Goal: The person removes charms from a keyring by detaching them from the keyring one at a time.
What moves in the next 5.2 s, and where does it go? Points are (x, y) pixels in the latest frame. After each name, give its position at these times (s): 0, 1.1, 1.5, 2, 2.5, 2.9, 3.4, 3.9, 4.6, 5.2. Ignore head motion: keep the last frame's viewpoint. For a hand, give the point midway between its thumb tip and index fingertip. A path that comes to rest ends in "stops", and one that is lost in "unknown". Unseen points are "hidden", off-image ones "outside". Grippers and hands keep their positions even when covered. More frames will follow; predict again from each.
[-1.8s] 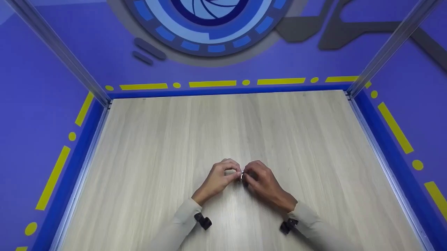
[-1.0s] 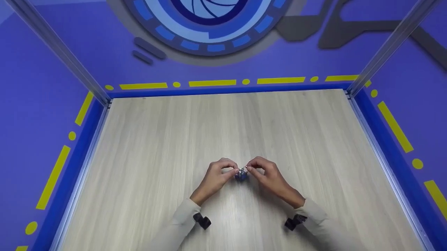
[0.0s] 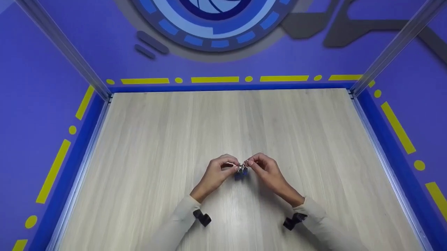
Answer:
left hand: (242, 169) (246, 166) (247, 165) (246, 164) (246, 165) (244, 164) (244, 163) (244, 161) (243, 161) (239, 159)

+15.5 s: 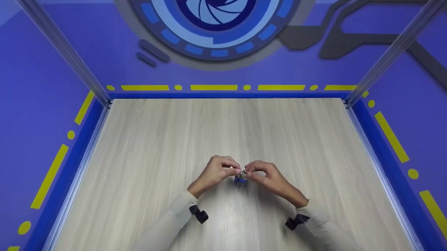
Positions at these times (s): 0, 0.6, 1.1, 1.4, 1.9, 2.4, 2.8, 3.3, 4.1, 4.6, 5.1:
small blue charm with ring: (242, 181) (243, 180) (254, 180) (255, 178) (258, 174) (259, 170) stops
right hand: (249, 178) (250, 178) (260, 178) (266, 174) (264, 164) (261, 159) (260, 159) (255, 166) (244, 174) (246, 172) (246, 170)

